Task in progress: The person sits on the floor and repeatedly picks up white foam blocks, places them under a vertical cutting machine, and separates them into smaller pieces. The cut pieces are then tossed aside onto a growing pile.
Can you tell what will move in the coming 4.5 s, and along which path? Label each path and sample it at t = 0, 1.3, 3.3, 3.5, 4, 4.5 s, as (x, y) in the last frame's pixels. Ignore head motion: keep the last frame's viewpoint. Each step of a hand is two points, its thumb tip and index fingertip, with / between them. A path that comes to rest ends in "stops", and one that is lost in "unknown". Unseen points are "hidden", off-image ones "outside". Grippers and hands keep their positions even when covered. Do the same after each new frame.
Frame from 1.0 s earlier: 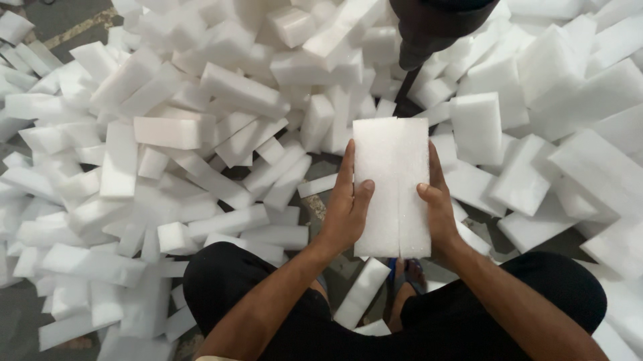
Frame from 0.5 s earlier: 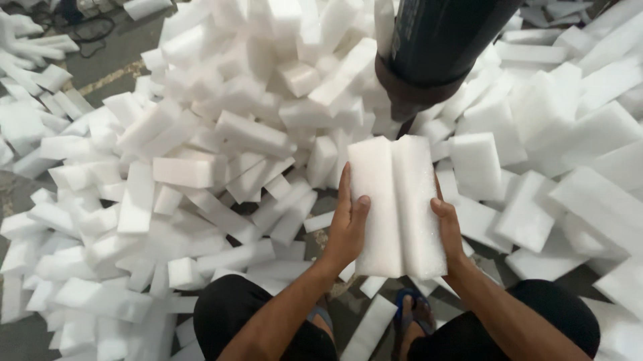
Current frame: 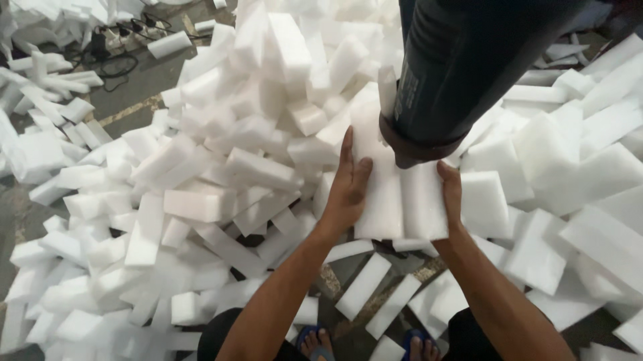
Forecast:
white foam block: (377, 170) (382, 233) hidden hidden hidden hidden
white foam block: (424, 186) (417, 233) hidden hidden hidden hidden
narrow white foam block: hidden hidden hidden hidden (318, 231) (387, 265)
thick white foam block: (539, 251) (539, 251) (539, 251) (539, 251) (511, 254) (474, 264)
left hand: (369, 159)/(351, 128) (379, 225)/(359, 188) unknown
right hand: (438, 163)/(409, 160) (419, 230)/(418, 196) outside (620, 297)/(620, 290) (484, 268)/(529, 244) (479, 296)/(495, 231)

